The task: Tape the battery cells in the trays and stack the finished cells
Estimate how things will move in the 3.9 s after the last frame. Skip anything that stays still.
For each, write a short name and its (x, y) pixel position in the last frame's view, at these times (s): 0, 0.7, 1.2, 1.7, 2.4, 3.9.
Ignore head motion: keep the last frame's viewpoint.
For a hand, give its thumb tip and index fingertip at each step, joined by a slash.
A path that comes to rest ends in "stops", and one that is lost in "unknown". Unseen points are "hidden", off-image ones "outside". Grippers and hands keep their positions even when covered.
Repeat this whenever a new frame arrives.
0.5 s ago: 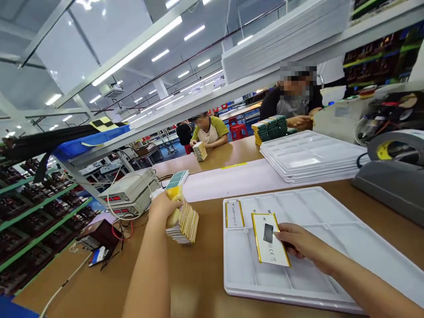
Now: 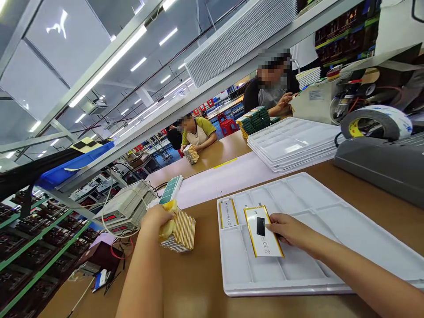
yellow plastic jig: (168, 221) (213, 242) (202, 240) (202, 241) (199, 244) hidden
battery cell with black patch: (262, 231) (224, 223) (208, 225) (206, 227) hidden hidden
yellow-edged battery cell: (227, 213) (227, 213) (227, 213) (216, 220) (198, 232) hidden
black tweezers: hidden hidden (238, 212) (229, 216) (214, 221) (286, 221)
left hand: (175, 215)/(167, 213) (205, 218)/(218, 211) (191, 220)/(205, 212) (188, 222)/(203, 216) (184, 228)/(200, 215) unknown
right hand: (266, 228)/(268, 230) (227, 219)/(227, 221) (240, 209)/(242, 211) unknown

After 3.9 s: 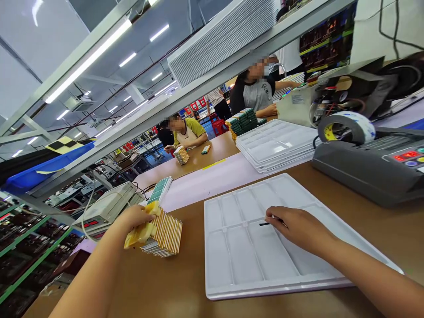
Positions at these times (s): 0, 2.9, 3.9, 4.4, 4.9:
yellow plastic jig: hidden (240, 207) (240, 207) (246, 215) (178, 220)
stack of battery cells: (162, 234) (186, 186) (213, 155) (213, 161) (213, 161)
empty white plastic tray: (282, 238) (282, 238) (282, 238) (282, 238) (261, 218)
black tweezers: (266, 223) (268, 226) (267, 223) (267, 222) (297, 198)

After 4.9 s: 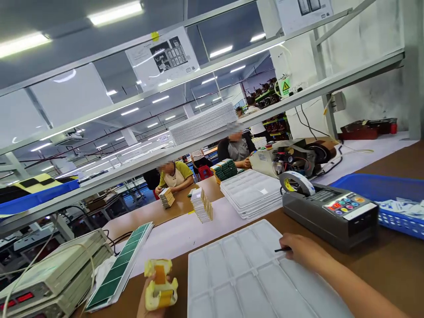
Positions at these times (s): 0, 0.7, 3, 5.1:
yellow plastic jig: (160, 283) (143, 300) (160, 282) hidden
empty white plastic tray: (255, 278) (266, 205) (246, 187) (241, 190)
black tweezers: (283, 249) (296, 192) (255, 191) hidden
left hand: (160, 276)/(162, 267) (143, 290)/(148, 277) (162, 281)/(164, 274) unknown
right hand: (293, 255)/(284, 253) (286, 196)/(290, 196) (259, 194)/(261, 192) (396, 225)/(386, 221)

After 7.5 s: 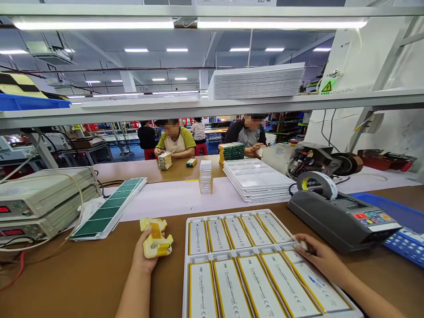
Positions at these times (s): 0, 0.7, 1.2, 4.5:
yellow plastic jig: (156, 238) (159, 234) stops
left hand: (154, 229)/(157, 226) (159, 227)/(161, 219) (160, 227)/(161, 219) (162, 229)/(160, 214)
right hand: (296, 247)/(293, 240) (299, 245)/(296, 239) (299, 244)/(296, 239) (389, 234)/(400, 246)

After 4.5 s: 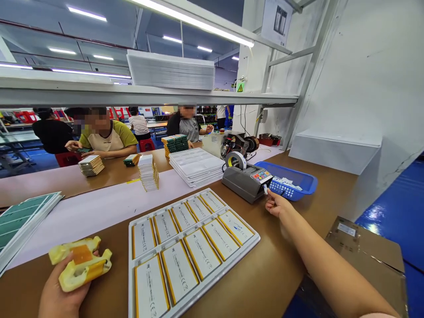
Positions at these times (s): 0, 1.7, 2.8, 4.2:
black tweezers: hidden (270, 178) (199, 233) hidden
white tape strip with blue print: (266, 189) (223, 242) stops
white tape strip with blue print: hidden hidden (197, 251) (198, 262)
right hand: (268, 188)/(273, 193) (275, 181)/(269, 176) (197, 240)/(196, 230) unknown

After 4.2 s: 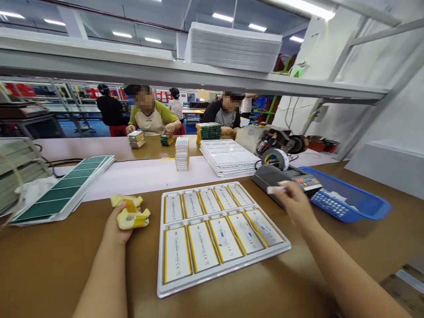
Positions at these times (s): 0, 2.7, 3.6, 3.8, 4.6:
yellow plastic jig: (130, 212) (128, 213) (127, 216) (127, 215) (169, 209)
black tweezers: hidden hidden (179, 235) (194, 220) (245, 197)
white tape strip with blue print: hidden (268, 187) (175, 253) stops
left hand: (128, 208)/(129, 201) (129, 207)/(130, 200) (125, 208)/(129, 204) (125, 207)/(128, 204) (164, 199)/(174, 198)

